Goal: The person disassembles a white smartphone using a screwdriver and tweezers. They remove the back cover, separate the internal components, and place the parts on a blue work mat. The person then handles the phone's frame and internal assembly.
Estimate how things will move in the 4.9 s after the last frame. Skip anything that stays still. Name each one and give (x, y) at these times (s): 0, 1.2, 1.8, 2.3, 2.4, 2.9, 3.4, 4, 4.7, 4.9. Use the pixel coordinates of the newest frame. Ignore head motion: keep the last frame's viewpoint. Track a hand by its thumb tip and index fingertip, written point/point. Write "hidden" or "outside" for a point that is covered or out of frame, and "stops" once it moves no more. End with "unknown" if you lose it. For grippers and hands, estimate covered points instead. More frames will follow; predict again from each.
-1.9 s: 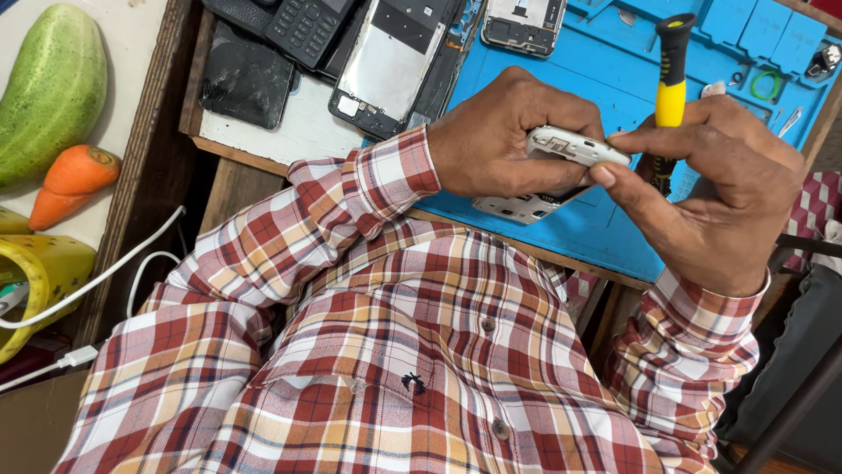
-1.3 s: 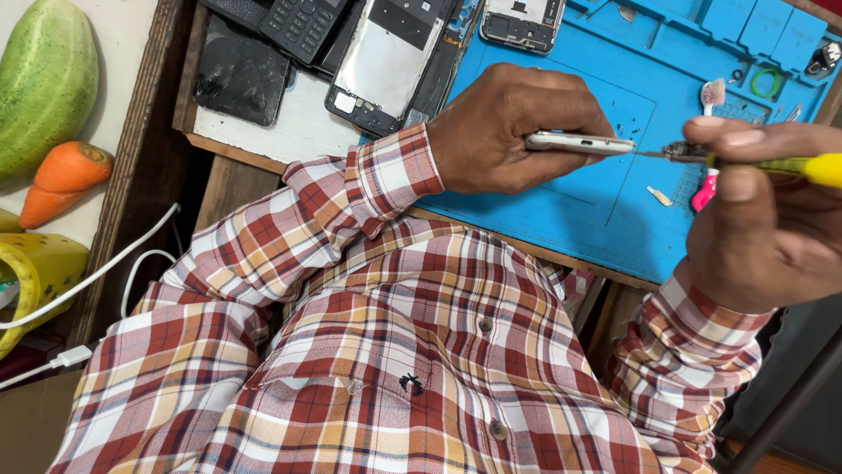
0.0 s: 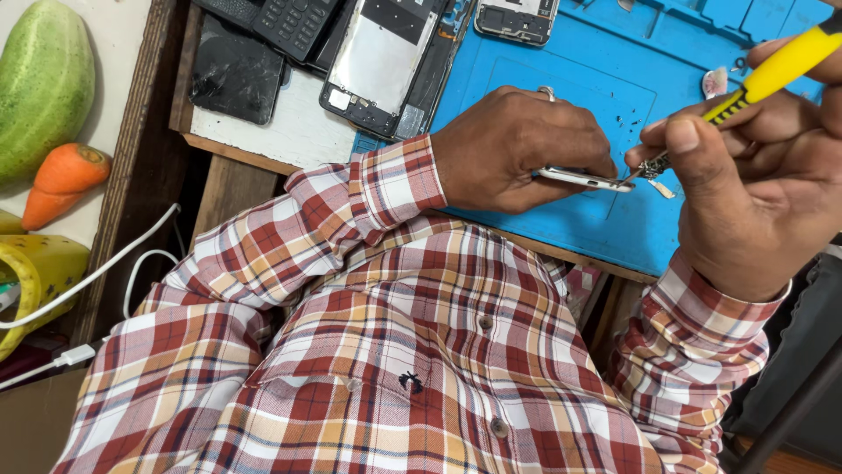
white smartphone frame: (583, 179) (636, 95) (658, 110) (621, 123) (627, 117) (669, 94) (659, 114) (668, 127) (680, 149) (682, 146)
phone internal assembly with circuit board: (583, 178) (625, 103) (649, 115) (585, 129) (591, 120) (657, 90) (646, 119) (652, 125) (663, 147) (664, 144)
yellow and black screwdriver: (763, 82) (817, 77) (767, 71) (700, 87) (709, 84) (724, 87) (718, 72) outside outside outside
left hand: (585, 199)/(606, 177) (654, 124)/(676, 100) (655, 130)/(663, 104) (618, 128)/(682, 82) (623, 131)/(693, 85) (650, 120)/(733, 41) (646, 182)/(730, 42) (637, 162)/(739, 70) (657, 183)/(753, 97) (667, 184)/(757, 98)
right hand: (689, 135)/(752, 85) (750, 115)/(834, 96) (703, 107)/(706, 104) (662, 132)/(669, 135) (665, 128)/(671, 138) (697, 117)/(687, 130) (705, 102)/(685, 115) outside (802, 181)/outside (819, 182)/outside

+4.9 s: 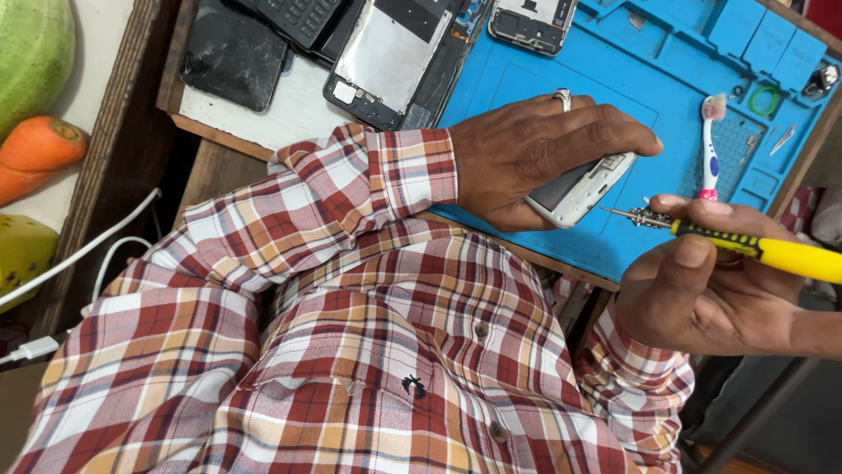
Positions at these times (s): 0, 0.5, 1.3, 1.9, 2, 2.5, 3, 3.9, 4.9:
white smartphone frame: (584, 190) (593, 187) (586, 195) (584, 197) (580, 197) (567, 174) (570, 148) (573, 109) (590, 98)
phone internal assembly with circuit board: (568, 186) (573, 185) (570, 190) (567, 193) (564, 192) (553, 169) (555, 144) (559, 107) (573, 95)
yellow and black screwdriver: (770, 250) (776, 249) (763, 253) (756, 259) (745, 260) (718, 227) (770, 181) (728, 63) (768, 78)
left hand: (575, 223)/(644, 151) (580, 219)/(648, 143) (581, 224)/(649, 156) (577, 230)/(644, 155) (569, 237)/(647, 155) (556, 196)/(646, 130) (570, 175)/(644, 95) (582, 139)/(632, 62) (598, 135)/(649, 47)
right hand: (704, 233)/outside (710, 231)/outside (673, 231)/outside (648, 235)/outside (639, 228)/outside (621, 208)/outside (657, 174)/outside (636, 113)/(825, 22) (660, 133)/(743, 86)

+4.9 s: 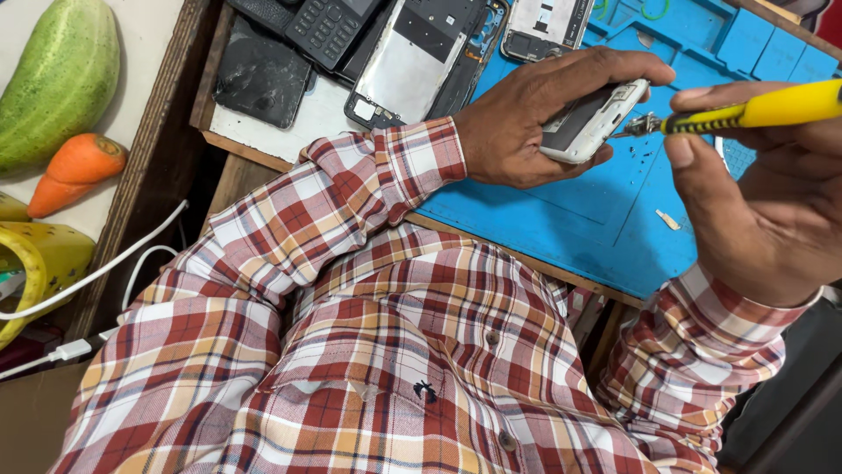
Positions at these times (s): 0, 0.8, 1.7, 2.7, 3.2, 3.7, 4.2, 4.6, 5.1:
white smartphone frame: (599, 122) (600, 122) (591, 104) (587, 109) (584, 100) (584, 121) (581, 127) (577, 107) (539, 91)
phone internal assembly with circuit board: (583, 120) (584, 119) (579, 102) (574, 107) (571, 98) (569, 117) (568, 122) (566, 105) (544, 91)
yellow and black screwdriver: (763, 111) (777, 102) (767, 73) (762, 71) (784, 80) (783, 88) (764, 92) (763, 86) (729, 92)
left hand: (606, 156)/(653, 79) (598, 154)/(654, 76) (608, 138)/(647, 64) (598, 140)/(639, 65) (597, 129)/(640, 55) (597, 137)/(644, 75) (594, 145)/(638, 87) (602, 134)/(630, 63) (572, 73)/(599, 1)
right hand: (664, 156)/(739, 117) (693, 136)/(752, 103) (671, 124)/(718, 90) (663, 123)/(684, 96) (700, 102)/(706, 89) (711, 115)/(716, 103) (687, 126)/(685, 96) (679, 122)/(685, 103) (695, 115)/(691, 101)

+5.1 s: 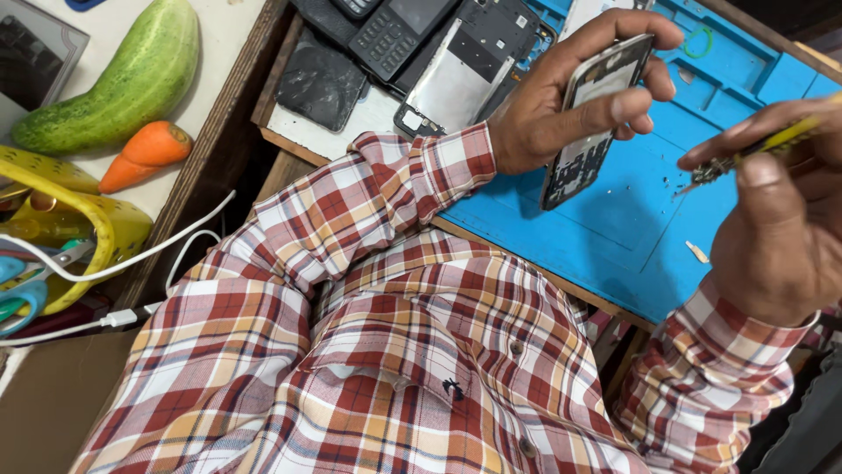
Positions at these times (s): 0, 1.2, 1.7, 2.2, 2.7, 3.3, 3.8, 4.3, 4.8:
white smartphone frame: (592, 121) (626, 181) (636, 181) (634, 204) (624, 206) (627, 222) (635, 218) (558, 199) (538, 255)
phone internal assembly with circuit board: (597, 121) (626, 181) (636, 181) (634, 204) (618, 202) (611, 213) (609, 197) (542, 219) (523, 271)
yellow and black screwdriver: (783, 137) (716, 152) (728, 140) (691, 142) (688, 153) (687, 159) (690, 160) (638, 171) (599, 205)
left hand: (629, 107)/(658, 43) (593, 228)/(643, 92) (607, 247)/(607, 149) (608, 251)/(625, 175) (621, 249)/(656, 165) (606, 235)/(642, 189) (621, 219)/(646, 176) (571, 117)/(588, 145) (547, 171)/(559, 192)
right hand: (747, 156)/(744, 143) (717, 205)/(691, 210) (709, 238)/(686, 149) (683, 228)/(656, 160) (614, 246)/(634, 181) (600, 245)/(634, 182) (590, 250)/(639, 177) (594, 212)/(605, 186) (562, 259)/(579, 244)

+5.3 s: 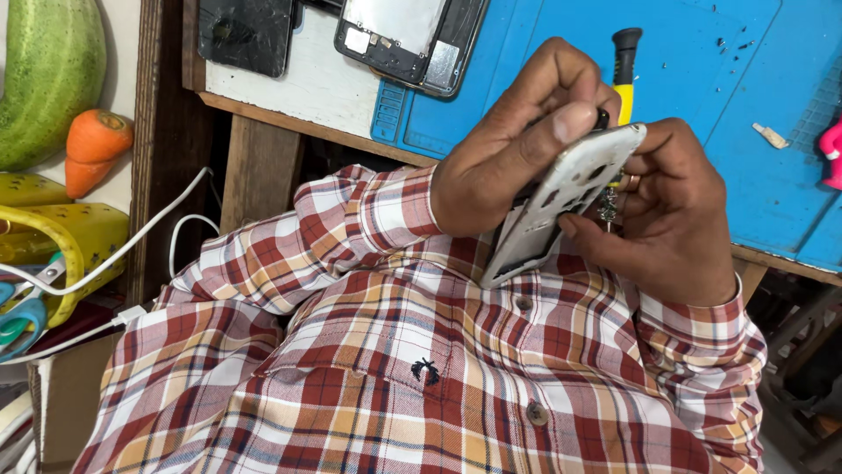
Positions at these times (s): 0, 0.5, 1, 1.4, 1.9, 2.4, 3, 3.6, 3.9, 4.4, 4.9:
white smartphone frame: (563, 200) (570, 224) (571, 225) (574, 233) (575, 211) (629, 237) (597, 322) (613, 245) (652, 152) (643, 134) (633, 123)
phone internal assembly with circuit board: (537, 211) (541, 217) (544, 214) (548, 203) (546, 210) (533, 186) (553, 127) (576, 41) outside outside outside
yellow and black screwdriver: (622, 105) (619, 114) (620, 125) (621, 136) (623, 125) (613, 150) (676, 214) (771, 163) (722, 86) (729, 85) (740, 89)
left hand: (571, 117)/(577, 124) (589, 156)/(583, 152) (599, 166)/(590, 155) (600, 186)/(585, 164) (598, 142)/(588, 131) (552, 97)/(561, 107) (572, 74)/(600, 14) outside outside outside unknown
right hand: (565, 217)/(605, 152) (574, 234)/(606, 173) (575, 240)/(608, 157) (577, 246)/(611, 154) (563, 221)/(596, 147) (591, 234)/(612, 218) (582, 278)/(616, 263) (622, 191)/(673, 178) (741, 137)/(702, 129) (744, 151)/(720, 122) (679, 163)/(714, 127)

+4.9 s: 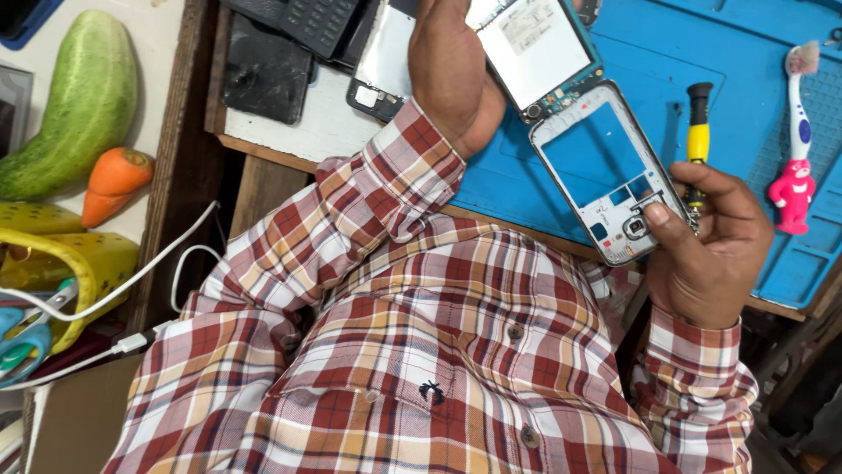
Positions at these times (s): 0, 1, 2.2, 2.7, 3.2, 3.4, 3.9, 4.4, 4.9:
white smartphone frame: (608, 171) (590, 212) (790, 127) (813, 127) (797, 128) (786, 122) (767, 119) stops
phone internal assembly with circuit board: (537, 61) (532, 71) (524, 71) (506, 87) (466, 69) (457, 66) (476, 63) (468, 69) (486, 73)
yellow and black screwdriver: (697, 145) (687, 166) hidden hidden outside (839, 213) (823, 166) (554, 191) (546, 177)
right hand: (650, 207)/(678, 176) (636, 239)/(660, 206) (812, 188)/(787, 182) (839, 192)/(816, 186) (817, 194)/outside (805, 186)/(810, 177) (754, 192)/(761, 173) (572, 219)/(576, 203) (535, 132)/(541, 125)

